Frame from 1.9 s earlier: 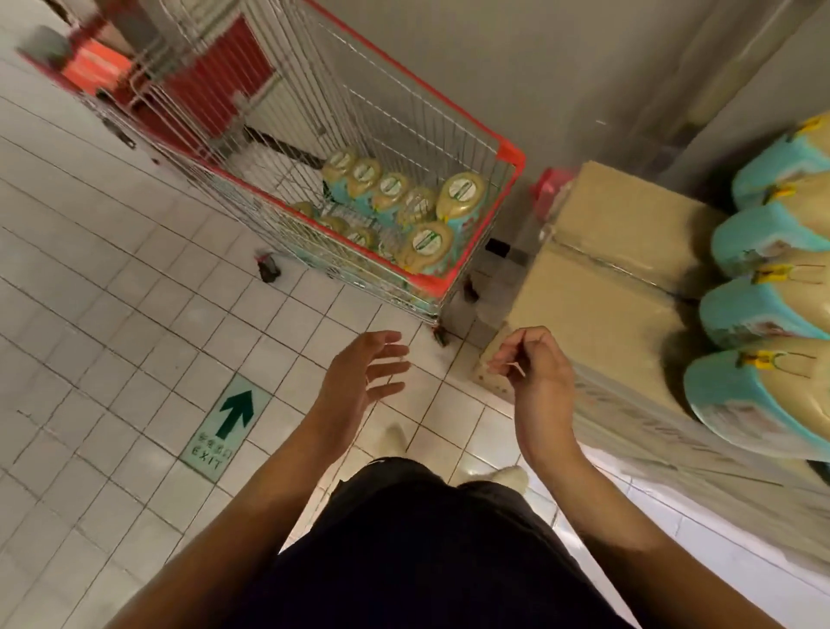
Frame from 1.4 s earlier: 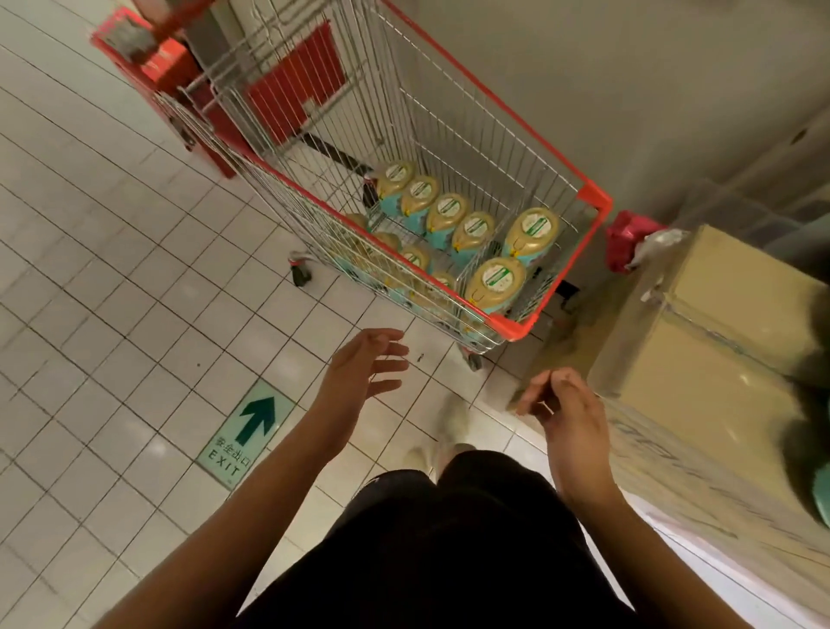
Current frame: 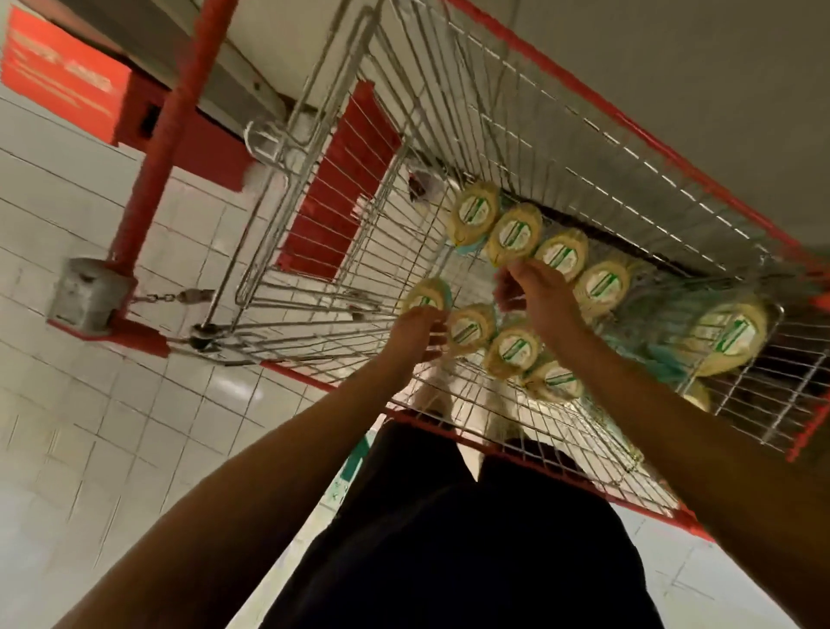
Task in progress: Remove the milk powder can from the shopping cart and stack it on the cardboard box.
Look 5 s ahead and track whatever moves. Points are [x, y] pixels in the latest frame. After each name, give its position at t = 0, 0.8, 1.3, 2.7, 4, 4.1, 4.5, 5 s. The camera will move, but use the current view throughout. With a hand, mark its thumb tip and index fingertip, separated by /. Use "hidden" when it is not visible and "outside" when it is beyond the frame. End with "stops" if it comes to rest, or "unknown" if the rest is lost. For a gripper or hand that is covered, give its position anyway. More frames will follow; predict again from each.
teal milk powder can with gold lid: [425, 300] [427, 306] [425, 307] [508, 339] outside outside outside outside
left hand: [439, 315]/[447, 323] [405, 318]/[411, 316] [405, 309]/[421, 312] [466, 313]/[490, 317] outside outside outside outside
right hand: [515, 266]/[497, 284] [456, 284]/[445, 275] [449, 289]/[434, 280] [565, 363]/[568, 323] outside outside outside outside

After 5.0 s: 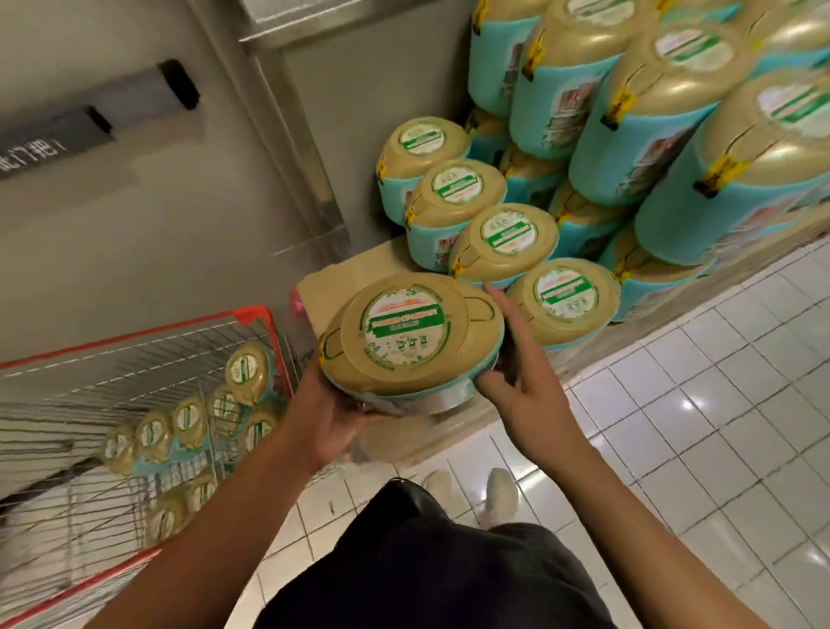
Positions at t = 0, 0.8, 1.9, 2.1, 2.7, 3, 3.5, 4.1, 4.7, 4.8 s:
teal milk powder can with gold lid: [412, 342] [414, 117] [423, 90] [417, 90] [417, 90] [417, 90] [417, 90] hidden hidden hidden
left hand: [342, 336]/[380, 331] [337, 123]/[376, 131] [358, 102]/[395, 112] [364, 129]/[380, 149] [372, 243]/[403, 246] [330, 354]/[369, 350] outside outside outside outside
right hand: [472, 369]/[486, 291] [434, 113]/[491, 33] [432, 106]/[458, 78] [450, 132]/[477, 99] [532, 227]/[508, 230] [545, 309]/[516, 316] [414, 538]/[399, 559] outside [30, 531]/[29, 557] [8, 505]/[5, 530]

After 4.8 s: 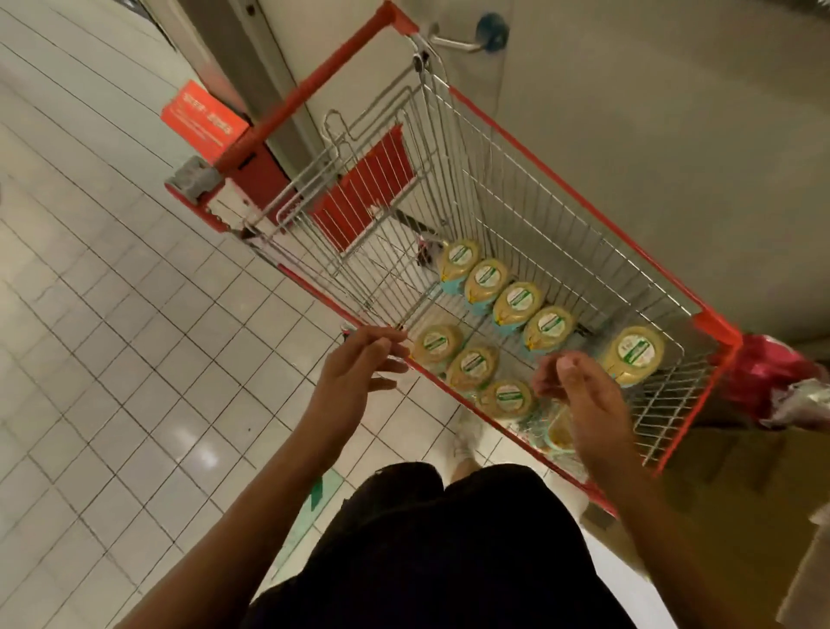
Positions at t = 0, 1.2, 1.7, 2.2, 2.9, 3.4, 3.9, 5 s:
teal milk powder can with gold lid: [437, 345] [437, 345] [438, 349] [450, 304] [510, 296] [523, 422] outside outside
right hand: [560, 363]/[538, 375] [470, 347]/[462, 330] [461, 345]/[453, 332] [475, 322]/[475, 308] [534, 325]/[542, 293] [533, 465]/[564, 433] outside outside

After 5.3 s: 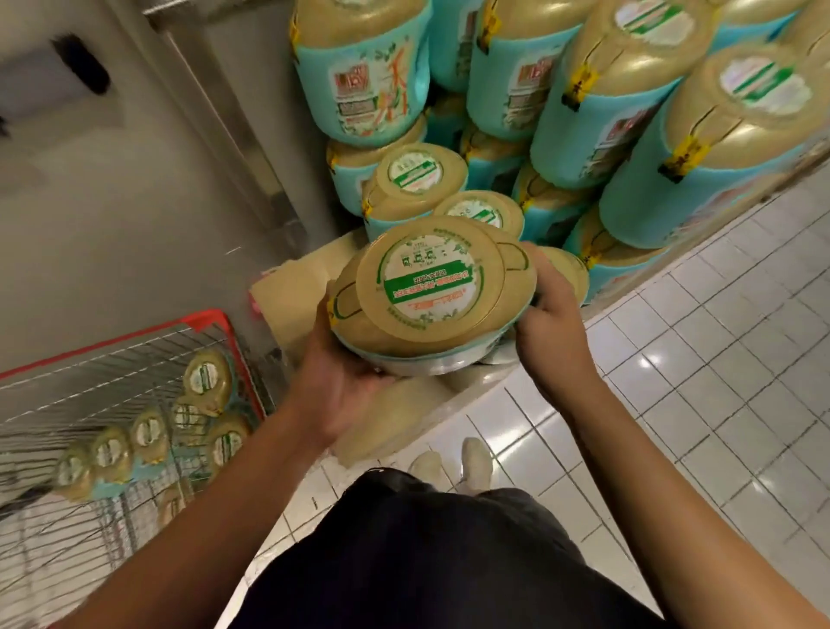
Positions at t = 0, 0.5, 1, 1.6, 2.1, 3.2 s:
teal milk powder can with gold lid: [432, 293] [433, 153] [417, 86] [429, 92] [424, 95] hidden
left hand: [331, 297]/[376, 284] [339, 191]/[371, 188] [319, 129]/[363, 136] [342, 154]/[362, 164] [344, 277]/[372, 273] outside
right hand: [491, 293]/[479, 256] [479, 157]/[466, 117] [432, 152]/[438, 110] [455, 171]/[466, 120] [437, 250]/[425, 231] outside

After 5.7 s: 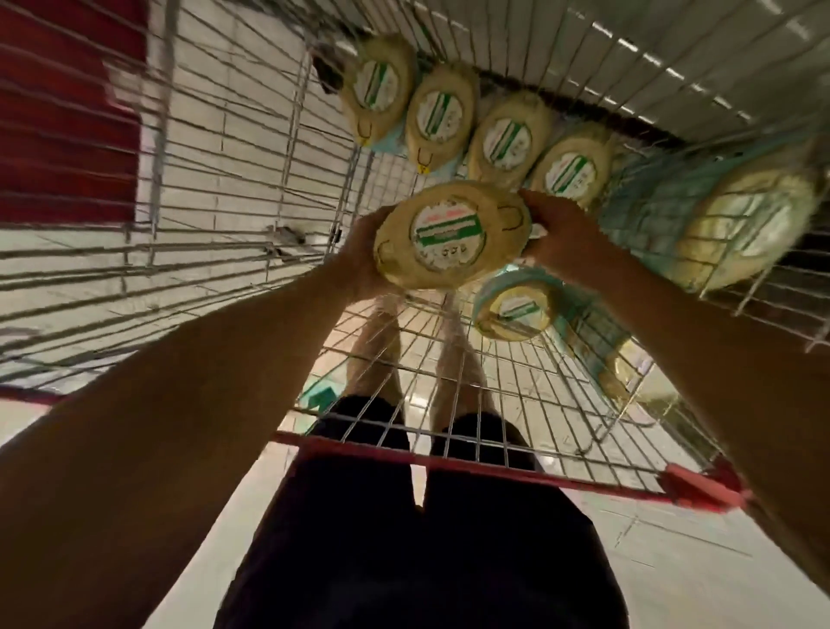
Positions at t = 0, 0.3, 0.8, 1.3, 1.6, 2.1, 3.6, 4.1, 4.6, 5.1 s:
teal milk powder can with gold lid: [453, 235] [463, 238] [529, 482] outside outside outside hidden hidden hidden hidden
left hand: [425, 227]/[445, 230] [398, 204]/[433, 212] [386, 388]/[474, 405] outside outside outside unknown
right hand: [504, 253]/[500, 224] [548, 288]/[556, 241] [620, 597]/[714, 580] outside outside outside unknown

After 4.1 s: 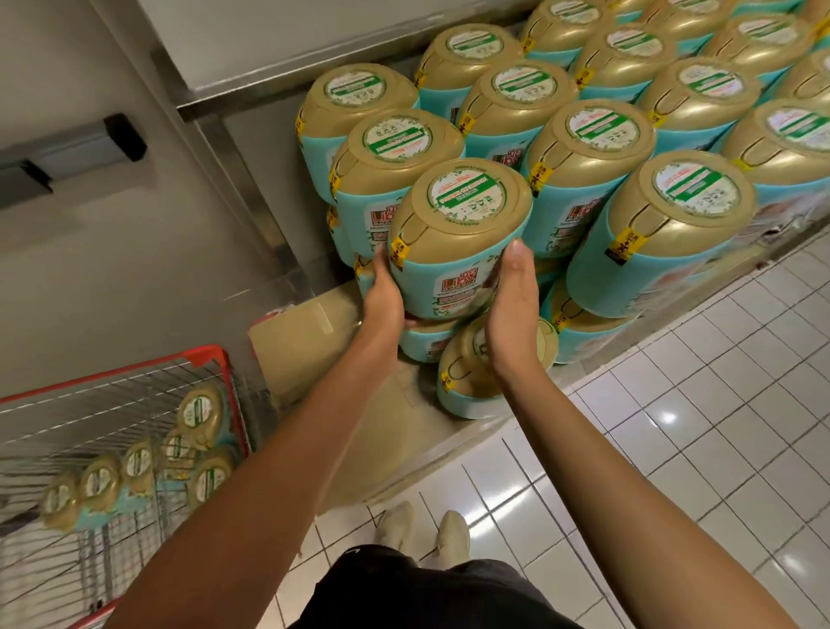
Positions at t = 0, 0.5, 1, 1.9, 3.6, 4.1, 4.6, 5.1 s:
teal milk powder can with gold lid: [200, 534] [200, 534] [200, 534] [200, 534] [227, 524] [170, 530] [3, 539] outside
left hand: [377, 241]/[401, 264] [347, 315]/[372, 320] outside/[63, 581] outside [198, 527]/[205, 535] [141, 537]/[158, 546] outside/[11, 551] outside
right hand: [516, 247]/[496, 237] [474, 322]/[483, 299] [215, 468]/[200, 460] outside [225, 490]/[234, 485] [174, 489]/[188, 488] [58, 522]/[21, 514] outside

